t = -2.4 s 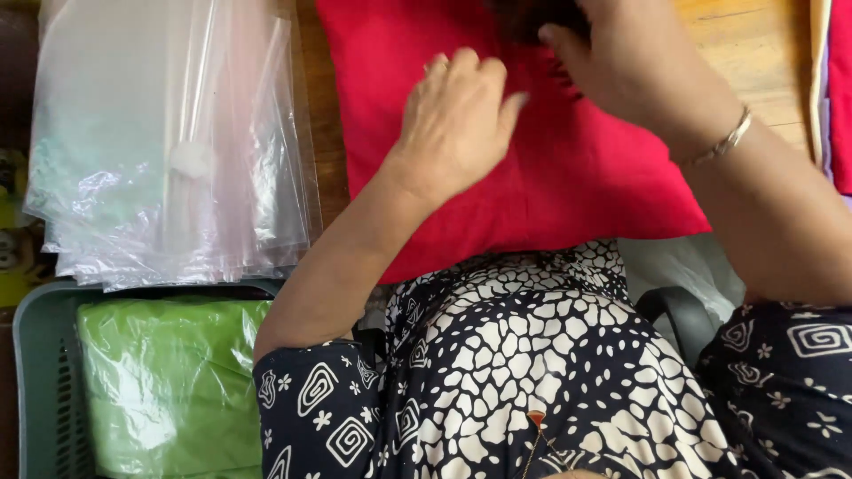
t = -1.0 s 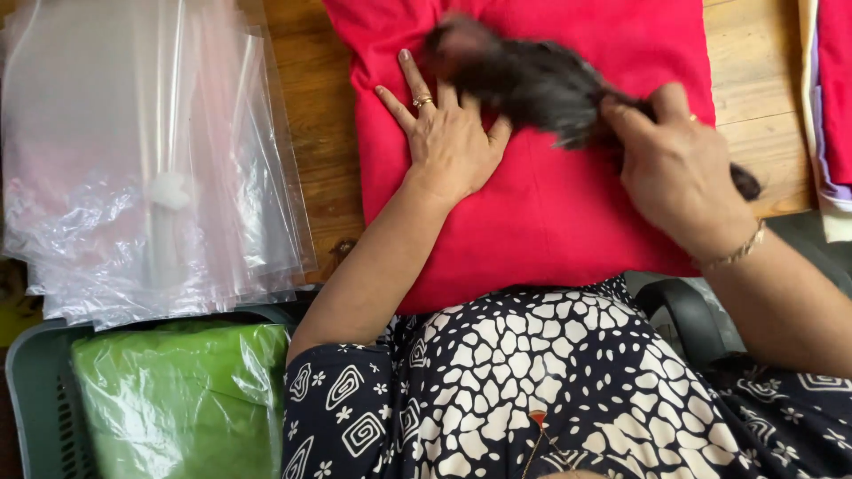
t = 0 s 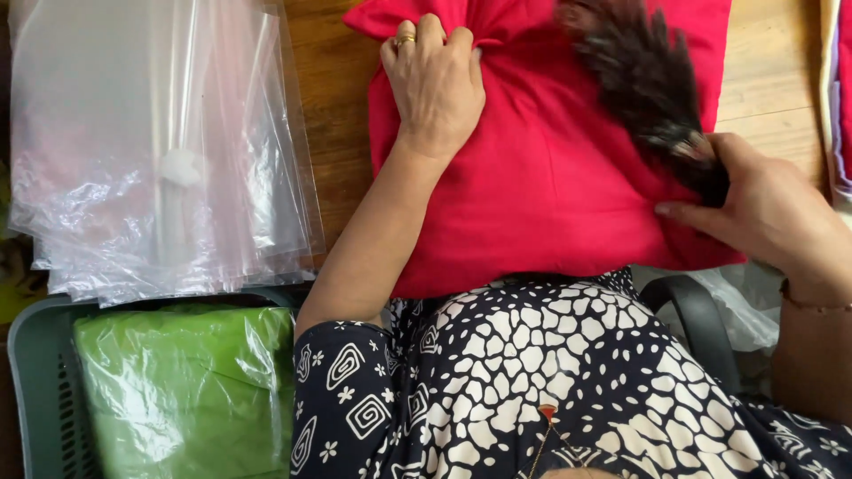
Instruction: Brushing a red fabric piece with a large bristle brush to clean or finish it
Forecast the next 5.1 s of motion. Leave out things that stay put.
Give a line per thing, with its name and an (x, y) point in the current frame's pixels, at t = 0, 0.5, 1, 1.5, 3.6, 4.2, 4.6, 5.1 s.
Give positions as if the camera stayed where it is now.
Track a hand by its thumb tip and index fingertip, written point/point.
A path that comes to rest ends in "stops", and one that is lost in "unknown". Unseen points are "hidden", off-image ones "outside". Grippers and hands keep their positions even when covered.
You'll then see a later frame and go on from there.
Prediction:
red fabric cushion: (546, 133) (533, 115) (532, 111) (527, 108) (518, 71) (518, 80) (543, 86) (541, 91)
dark feather duster brush: (652, 100) (687, 63) (721, 27) (739, 23) (761, 15) outside (677, 9) (641, 45)
left hand: (477, 50)/(460, 55) (489, 97)/(456, 80) (526, 92)/(497, 24) (508, 79)/(481, 26) (561, 222)/(539, 145) (573, 132)/(541, 47) (591, 142)/(563, 50) (584, 155)/(535, 41)
right hand: (672, 203)/(711, 147) (641, 63)/(638, 13) (745, 53)/(730, 31) (744, 52)/(754, 60) (806, 52)/(793, 6) outside unknown

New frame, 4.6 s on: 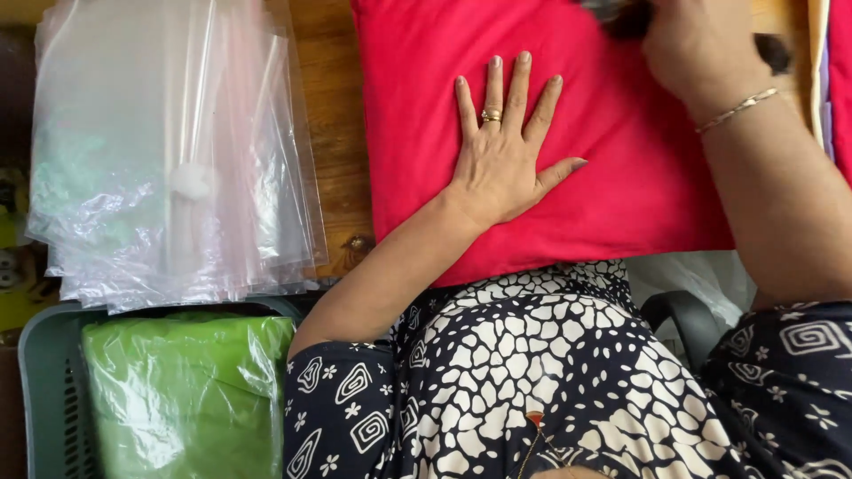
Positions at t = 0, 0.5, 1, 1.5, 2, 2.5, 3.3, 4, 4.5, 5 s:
red fabric cushion: (539, 106) (537, 111) (542, 110) (537, 109) (532, 121) (527, 124) (523, 125) (576, 119) (541, 129) (546, 121)
dark feather duster brush: (666, 34) (633, 67) (589, 112) (565, 105) (636, 101) (650, 93) (735, 131) (555, 167) (640, 51) (631, 42)
left hand: (586, 160)/(558, 72) (579, 172)/(531, 64) (558, 178)/(510, 63) (552, 178)/(503, 61) (526, 135)/(475, 42) (549, 168)/(469, 75) (583, 192)/(541, 82) (592, 158)/(576, 73) (547, 187)/(535, 121) (596, 164)/(572, 84)

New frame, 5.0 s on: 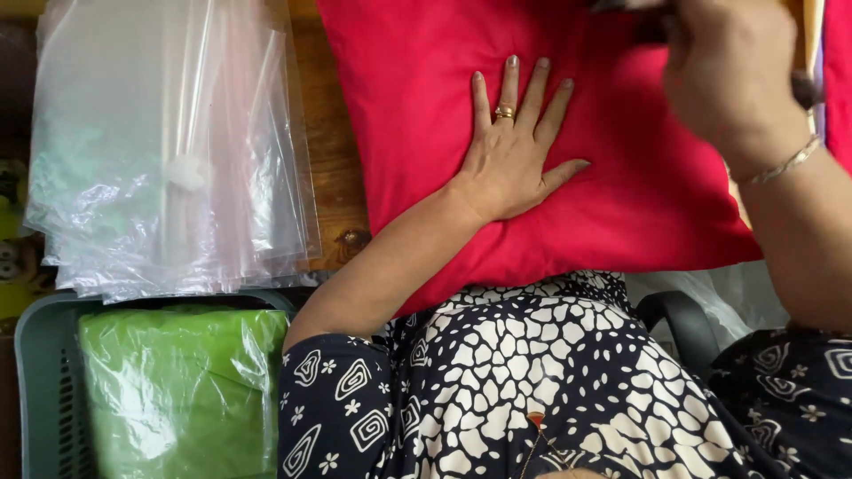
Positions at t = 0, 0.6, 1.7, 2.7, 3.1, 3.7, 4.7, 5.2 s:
red fabric cushion: (539, 120) (528, 126) (562, 148) (568, 143) (547, 117) (513, 74) (529, 115) (530, 112)
dark feather duster brush: (623, 42) (613, 31) (605, 29) (719, 75) (680, 51) (739, 39) (797, 24) (762, 11)
left hand: (587, 163)/(565, 83) (558, 132)/(518, 45) (498, 110)/(484, 120) (506, 102)/(473, 84) unknown

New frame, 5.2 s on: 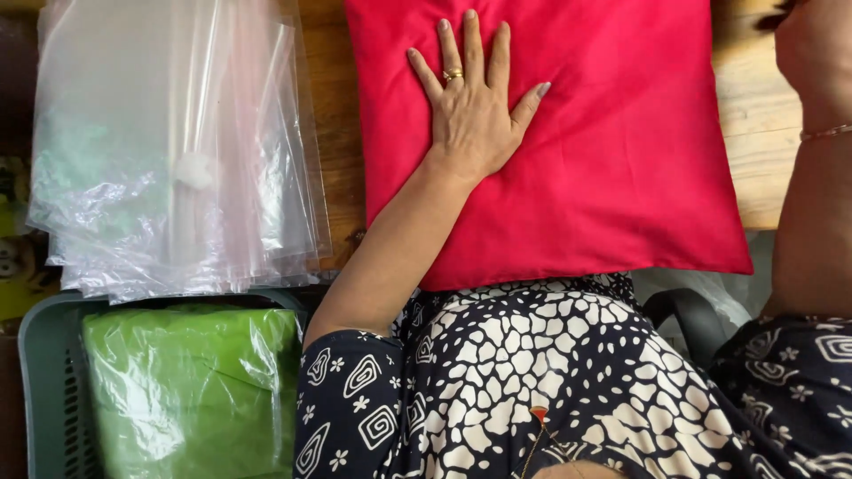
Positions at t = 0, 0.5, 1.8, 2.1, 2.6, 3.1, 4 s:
dark feather duster brush: (779, 13) (627, 23) (659, 67) (615, 105) (616, 120) (678, 100) (721, 39)
left hand: (544, 85)/(497, 18) (513, 104)/(445, 8) (522, 78)/(487, 30) (523, 85)/(485, 28) (520, 79)/(483, 30) (517, 72)/(480, 31) (580, 177)/(562, 95)
right hand: (713, 46)/(693, 37) (650, 29)/(638, 19) (719, 105)/(716, 82) (684, 165)/(678, 146) (679, 192)/(678, 172) (699, 177)/(705, 170) (757, 36)/(727, 29)

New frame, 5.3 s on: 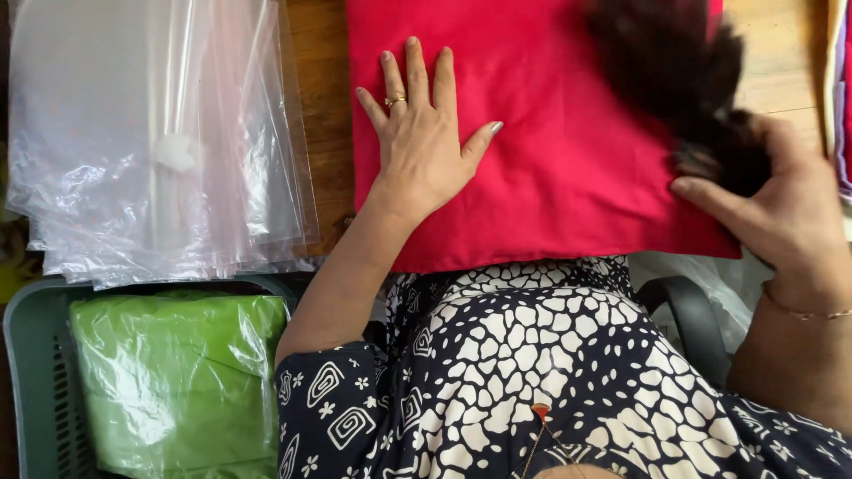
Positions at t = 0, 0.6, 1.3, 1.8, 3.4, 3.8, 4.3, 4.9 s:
red fabric cushion: (539, 104) (552, 127) (556, 123) (553, 126) (532, 46) (549, 37) (548, 42) (535, 111)
dark feather duster brush: (690, 100) (565, 138) (626, 78) (575, 95) (545, 128) (784, 39) (737, 44) (580, 102)
left hand: (501, 125)/(450, 54) (514, 84)/(474, 5) (512, 83)/(473, 12) (400, 48)/outside (458, 12)/outside (498, 51)/outside (485, 57)/(471, 53) (503, 18)/outside
right hand: (689, 174)/(727, 119) (673, 156)/(648, 125) (707, 102)/(683, 84) (656, 129)/(625, 106) (625, 165)/(597, 130) (808, 74)/(798, 46) (712, 46)/(734, 18) (673, 146)/(642, 115)

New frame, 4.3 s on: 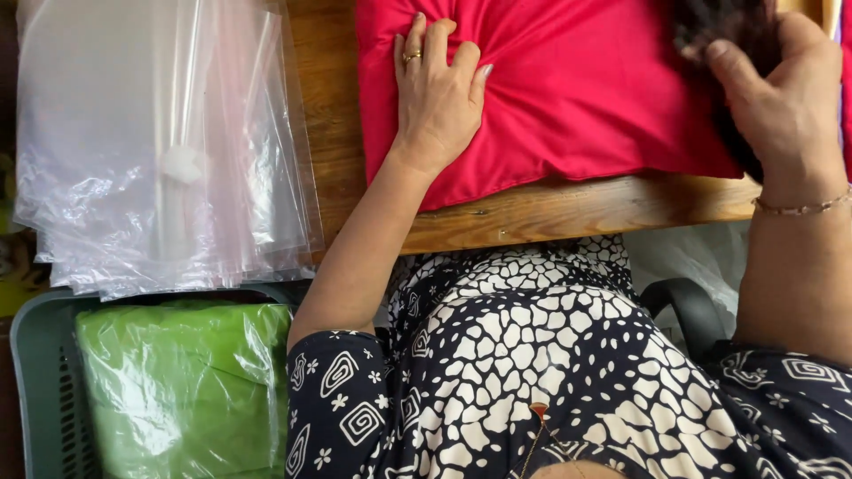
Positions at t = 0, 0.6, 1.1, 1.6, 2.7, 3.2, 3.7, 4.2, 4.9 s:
red fabric cushion: (546, 53) (535, 121) (531, 111) (533, 111) (531, 108) (529, 108) (529, 108) (529, 110) (521, 108)
dark feather duster brush: (729, 53) (578, 111) (603, 54) (698, 18) (621, 39) (631, 66) (703, 45) (686, 61) (587, 181)
left hand: (484, 68)/(470, 64) (501, 33)/outside (493, 62)/outside (491, 76)/outside (480, 70)/outside (470, 63)/outside (469, 60)/outside (458, 61)/outside (440, 58)/outside
right hand: (706, 55)/(726, 27) (670, 152)/(639, 123) (686, 100)/(654, 63) (711, 49)/(686, 7) (680, 92)/(672, 59) (715, 141)/(690, 103) (755, 120)/(751, 88) (745, 123)/(743, 101) (683, 140)/(665, 127)

